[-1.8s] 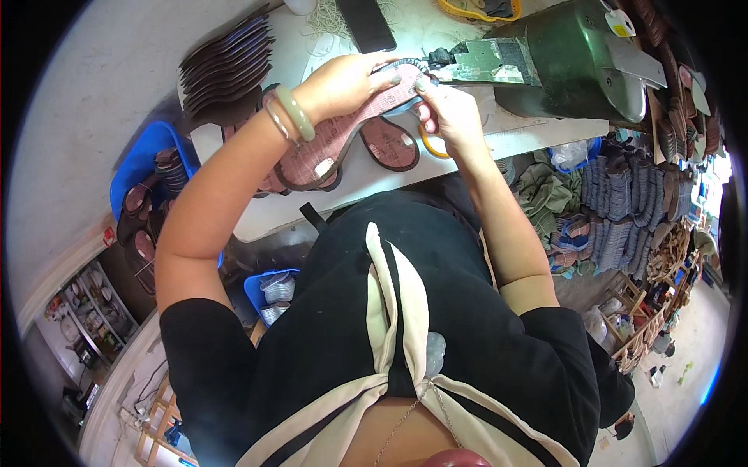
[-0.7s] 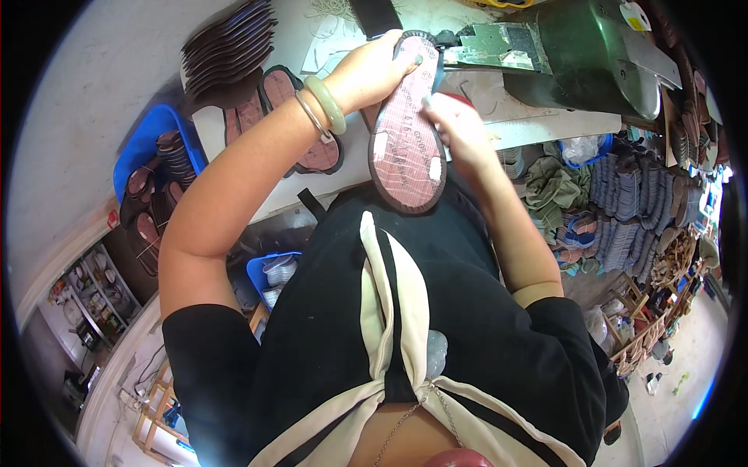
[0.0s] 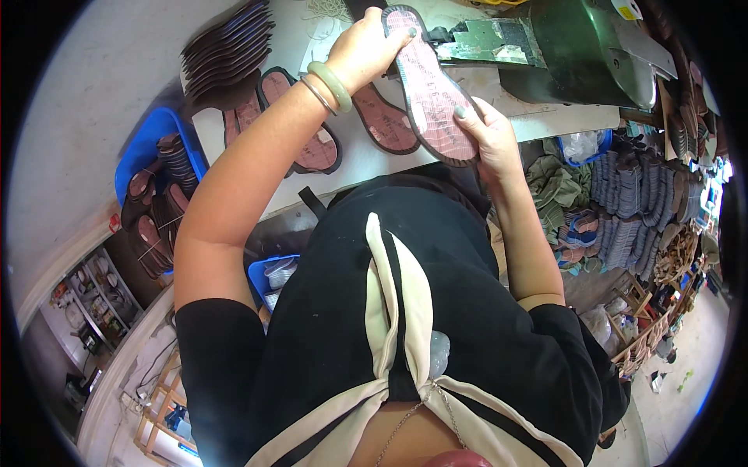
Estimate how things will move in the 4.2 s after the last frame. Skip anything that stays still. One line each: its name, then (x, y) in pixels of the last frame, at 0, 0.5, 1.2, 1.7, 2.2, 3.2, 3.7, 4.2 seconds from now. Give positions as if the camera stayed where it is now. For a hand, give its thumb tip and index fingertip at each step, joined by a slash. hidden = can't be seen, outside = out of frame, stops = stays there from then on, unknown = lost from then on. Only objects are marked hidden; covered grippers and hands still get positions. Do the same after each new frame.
pink insole with black edging: (429, 89) (422, 64) (349, 101) (388, 129) stops
pink insole with black edging: (300, 120) (300, 120) (300, 120) (303, 119) (311, 119) (359, 97) (345, 103) (353, 79)
left hand: (410, 33)/(381, 23) (396, 7)/(379, 2) (327, 110)/(305, 103) (285, 123)/(281, 122) (288, 121)/(281, 114) (332, 91)/(328, 100) (307, 87)/(322, 91) (324, 135)/(325, 134)
right hand: (459, 110)/(448, 100) (458, 92)/(450, 86) (379, 143)/(377, 105) (327, 130)/(326, 98) (330, 140)/(325, 120) (365, 133)/(363, 103) (357, 137)/(352, 104) (373, 85)/(366, 64)

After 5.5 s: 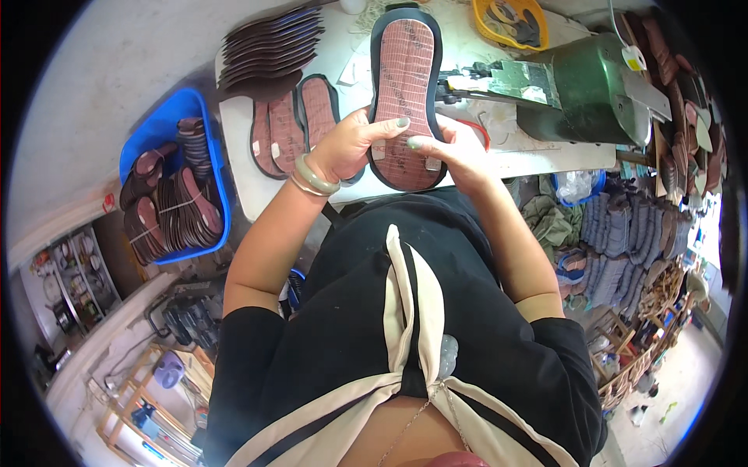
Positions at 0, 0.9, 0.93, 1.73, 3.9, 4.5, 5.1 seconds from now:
pink insole with black edging: (406, 99) (452, 77) (452, 77) (418, 65) (459, 82) (432, 70) (410, 125)
left hand: (401, 121)/(412, 117) (449, 76)/(447, 70) (447, 74)/(445, 70) (442, 73)/(441, 65) (451, 55)/(434, 20) (444, 65)/(440, 54) (449, 78)/(441, 60)
right hand: (413, 143)/(404, 124) (479, 105)/(483, 87) (480, 110)/(482, 93) (454, 94)/(441, 111) (473, 116)/(454, 125) (455, 88)/(438, 102) (464, 96)/(444, 107)

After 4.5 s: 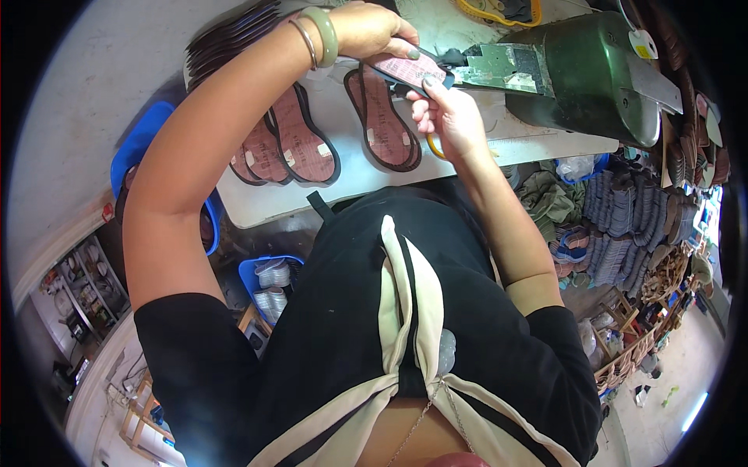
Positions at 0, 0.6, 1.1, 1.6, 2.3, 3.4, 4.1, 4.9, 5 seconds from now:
pink insole with black edging: (397, 64) (376, 131) (432, 129) (429, 91) (349, 146) stops
pink insole with black edging: (300, 134) (300, 134) (300, 134) (300, 134) (283, 147) (399, 87) (410, 65) (371, 76) (371, 79)
left hand: (412, 56)/(409, 41) (419, 70)/(411, 48) (428, 68)/(402, 40) (417, 26)/(398, 18) (306, 127)/(270, 105) (406, 71)/(405, 60) (403, 27)/(375, 6) (411, 60)/(411, 48) (413, 63)/(408, 51)
right hand: (428, 80)/(410, 97) (438, 90)/(417, 101) (449, 156)/(441, 135) (465, 109)/(458, 96) (346, 146)/(353, 120) (419, 101)/(428, 75) (421, 99)/(411, 115) (436, 94)/(431, 108) (441, 93)/(435, 108)

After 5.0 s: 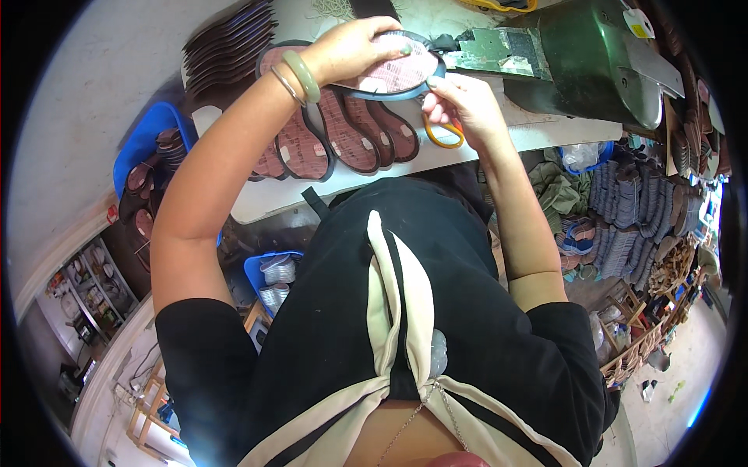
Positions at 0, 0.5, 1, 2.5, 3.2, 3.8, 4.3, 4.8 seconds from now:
pink insole with black edging: (356, 67) (372, 103) (399, 118) (391, 56) (347, 110) (418, 128) (416, 81) (339, 114)
left hand: (404, 51)/(400, 40) (402, 57)/(388, 38) (409, 51)/(381, 37) (413, 44)/(404, 31) (405, 52)/(404, 29) (420, 53)/(391, 32) (408, 14)/(387, 12) (360, 39)/(386, 29)
right hand: (434, 80)/(429, 95) (428, 81)/(416, 97) (433, 68)/(417, 73) (419, 69)/(401, 86) (433, 78)/(422, 87) (444, 146)/(433, 125) (464, 98)/(454, 86) (401, 144)/(389, 130)

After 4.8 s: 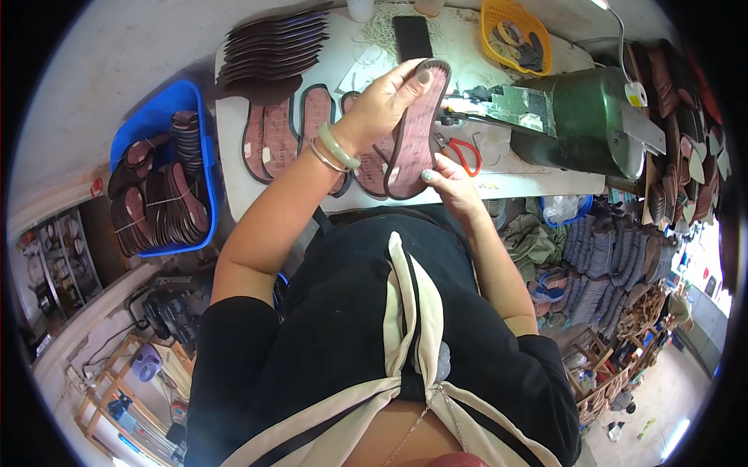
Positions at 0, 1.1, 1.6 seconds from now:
pink insole with black edging: (416, 128) (340, 194) (340, 194)
pink insole with black edging: (319, 128) (327, 143) (333, 157)
left hand: (428, 73)/(443, 70) (336, 150)/(306, 107) (329, 168)/(341, 157)
right hand: (424, 173)/(412, 159) (345, 131)/(365, 101) (350, 85)/(342, 89)

